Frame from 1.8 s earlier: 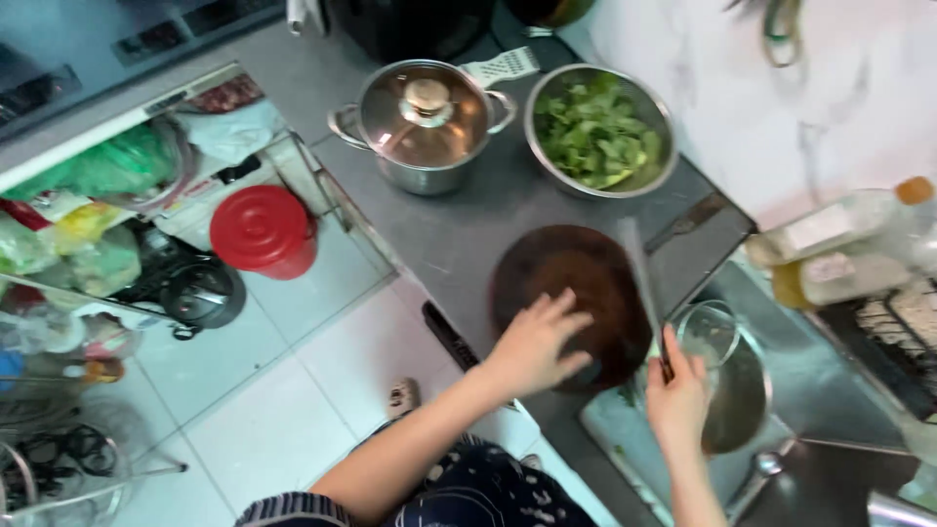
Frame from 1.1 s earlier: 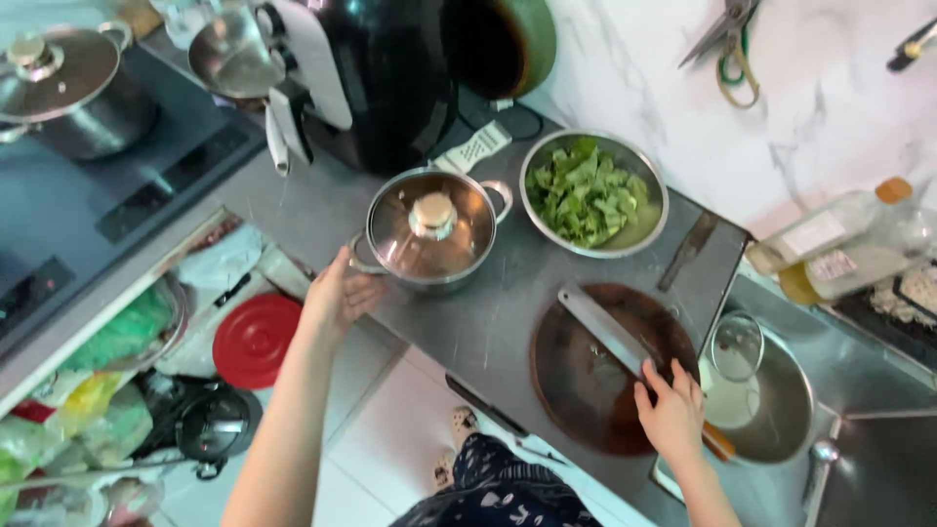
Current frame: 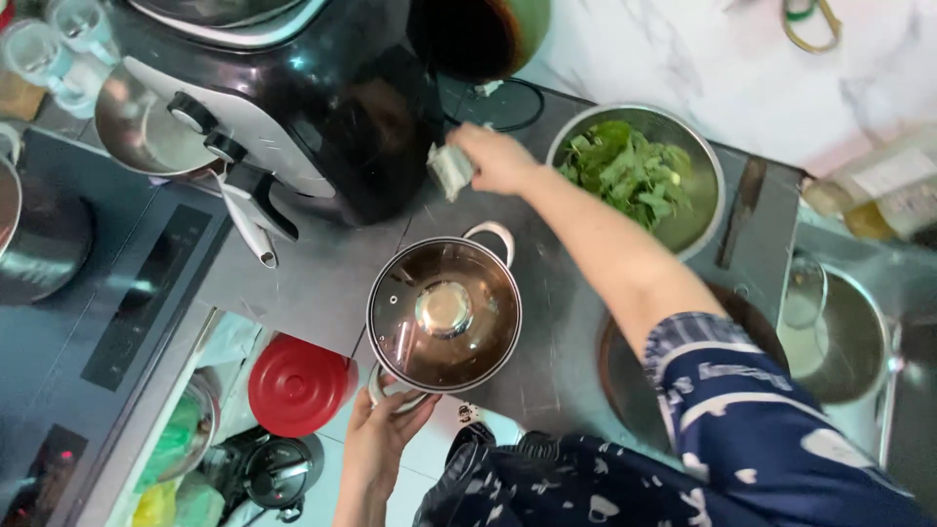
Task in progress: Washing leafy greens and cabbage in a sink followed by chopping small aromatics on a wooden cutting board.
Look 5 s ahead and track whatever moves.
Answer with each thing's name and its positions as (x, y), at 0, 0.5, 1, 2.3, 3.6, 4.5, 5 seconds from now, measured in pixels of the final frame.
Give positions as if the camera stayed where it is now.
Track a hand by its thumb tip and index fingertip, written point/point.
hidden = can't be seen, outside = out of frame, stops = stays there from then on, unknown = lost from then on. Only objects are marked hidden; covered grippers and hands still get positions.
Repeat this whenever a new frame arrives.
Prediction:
small steel pot with glass lid: (444, 315) (505, 287) (494, 267) stops
white handheld grater: (449, 170) (741, 293) outside (927, 519) outside outside outside
left hand: (392, 393)/(393, 379) (477, 369)/(476, 356) (477, 341)/(490, 335) outside outside outside outside
right hand: (472, 175)/(453, 141) (734, 333)/(799, 270) outside outside outside outside outside

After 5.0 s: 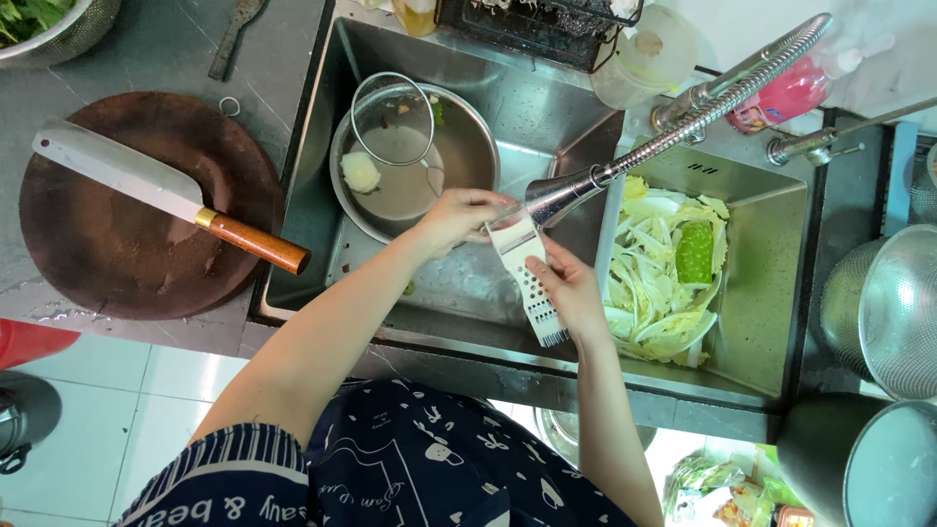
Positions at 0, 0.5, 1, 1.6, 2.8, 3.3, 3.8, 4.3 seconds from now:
white handheld grater: (529, 275) (504, 207) (498, 194) (455, 293) hidden hidden hidden hidden
left hand: (500, 212)/(511, 206) (479, 200)/(509, 206) (501, 226)/(490, 206) (462, 291)/(465, 277) (496, 210)/(503, 199) (485, 248)/(497, 230) (443, 280)/(439, 221) (63, 243)/outside
right hand: (529, 262)/(531, 236) (520, 193)/(519, 184) (515, 221)/(514, 224) (786, 165)/(777, 148) unknown

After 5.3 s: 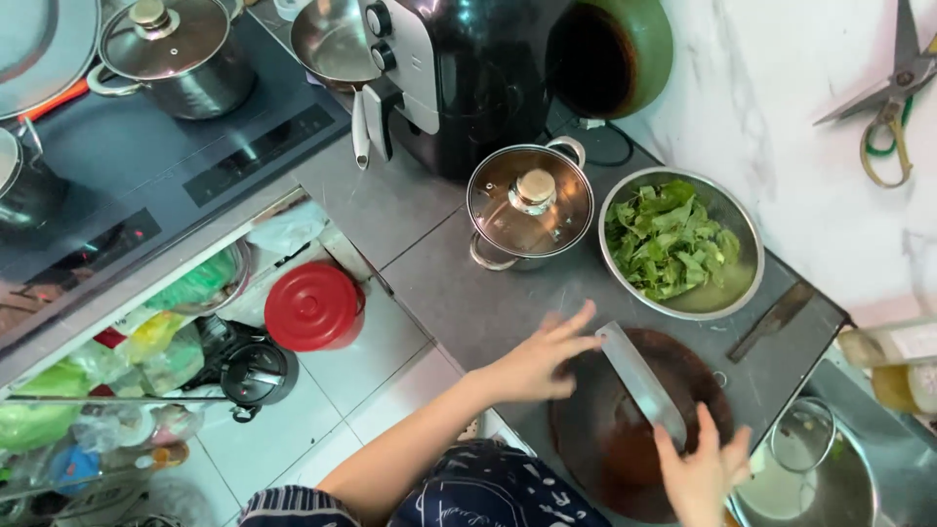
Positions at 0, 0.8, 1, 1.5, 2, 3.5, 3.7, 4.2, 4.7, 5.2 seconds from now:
small steel pot with glass lid: (530, 205) (542, 190) (556, 180) (576, 159) (576, 159) hidden hidden hidden hidden hidden
left hand: (571, 383)/(588, 339) (484, 229)/(489, 225) (502, 219)/(509, 213) (506, 195)/(496, 188) (629, 318)/(644, 297) outside outside outside outside outside
right hand: (657, 431)/(703, 405) (638, 405)/(655, 380) (632, 406)/(647, 380) (635, 436)/(657, 415) (638, 461)/(660, 439) outside outside outside outside outside

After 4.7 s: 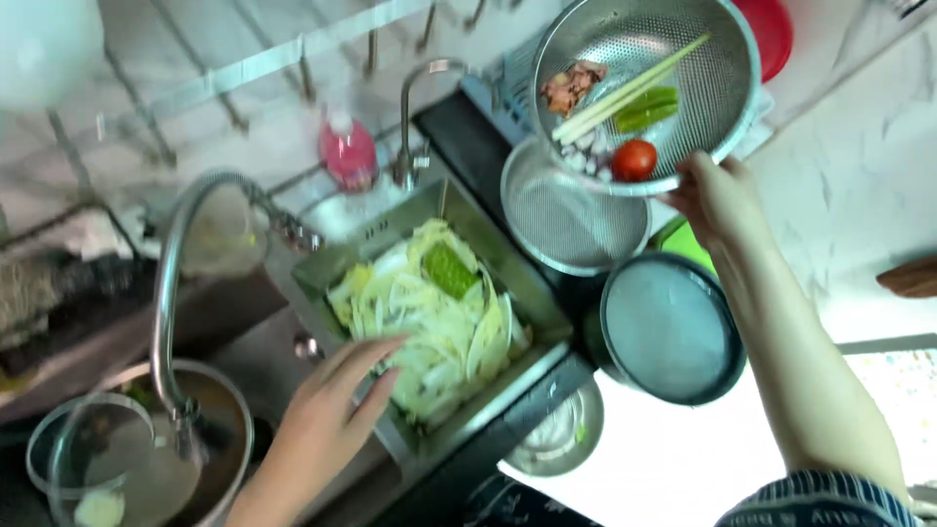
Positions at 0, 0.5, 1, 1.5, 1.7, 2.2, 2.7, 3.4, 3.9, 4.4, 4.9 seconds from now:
perforated steel colander with vegetables: (644, 88) (520, 237) (491, 262) (483, 277) (558, 212) (613, 38) hidden hidden hidden hidden hidden
peeled shallot: hidden hidden hidden (441, 296) (351, 359) (263, 451) outside outside outside outside outside
peeled shallot: hidden hidden hidden (416, 317) (333, 404) (267, 482) outside outside outside outside outside
left hand: (396, 378)/(400, 340) (494, 311)/(502, 307) (460, 321)/(480, 313) (428, 286)/(448, 272) (339, 354)/(378, 343) (229, 456)/(269, 427) outside outside outside outside outside
right hand: (691, 162)/(684, 161) (598, 320)/(594, 289) (564, 332)/(563, 297) (571, 336)/(564, 308) (635, 276)/(621, 269) (614, 49)/(610, 53) (465, 205)/(450, 197) outside outside outside outside

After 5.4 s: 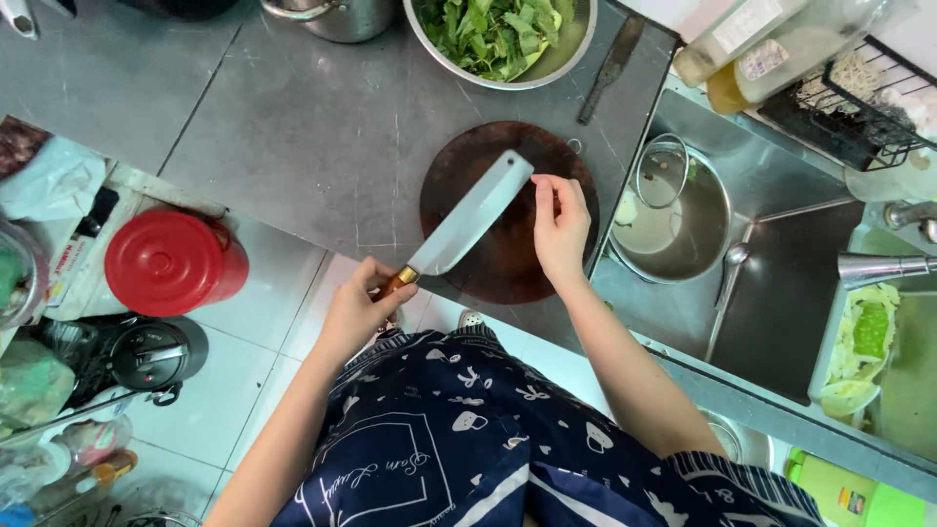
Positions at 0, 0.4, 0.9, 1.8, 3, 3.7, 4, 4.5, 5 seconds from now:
cleaver with wooden handle: (451, 239) (448, 239) (450, 239) (436, 194) (439, 205) (429, 190) (444, 204) (455, 220) (455, 229)
peeled shallot: (561, 201) (561, 201) (561, 201) (553, 193) (461, 209) (471, 197) (476, 193) hidden hidden
left hand: (411, 286)/(394, 280) (409, 276)/(398, 285) (415, 275)/(401, 283) (402, 242)/(393, 251) (418, 251)/(409, 260) (402, 244)/(394, 253) (415, 254)/(405, 258) (427, 259)/(413, 268) (430, 260)/(421, 273)
right hand: (536, 182)/(532, 179) (541, 100)/(539, 168) (483, 147)/(484, 179) (557, 187)/(566, 180) (449, 235)/(464, 207) (470, 197)/(479, 193) (484, 197)/(489, 189) (537, 72)/(532, 129) (484, 102)/(487, 154)

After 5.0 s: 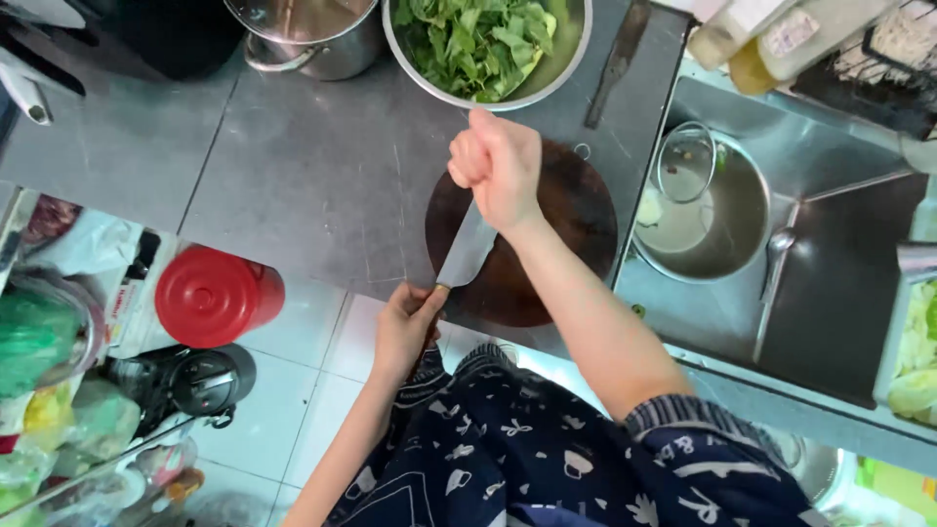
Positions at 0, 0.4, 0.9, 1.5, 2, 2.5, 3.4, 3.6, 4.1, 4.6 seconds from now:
cleaver with wooden handle: (466, 252) (472, 239) (559, 259) (542, 269) (537, 272) (554, 281) (684, 318) (676, 304) (522, 294) (516, 294)
peeled shallot: hidden hidden (480, 208) (464, 216) (459, 220) (454, 223) (458, 231) (460, 225) (466, 226) (471, 230)
left hand: (442, 288)/(435, 301) (455, 285)/(445, 293) (457, 215)/(486, 199) (462, 226)/(465, 198) (472, 245)/(469, 230) (467, 251)/(465, 233) (471, 254)/(460, 229) (474, 259)/(458, 229) (473, 258)/(467, 230) (477, 261)/(472, 242)
right hand: (478, 128)/(487, 179) (500, 182)/(501, 217) (555, 323)/(562, 308) (546, 330)/(546, 315) (543, 330)/(542, 315) (579, 334)/(556, 334) (678, 365)/(649, 350) (668, 351)/(650, 343) (544, 344)/(542, 335) (550, 343)/(548, 330)

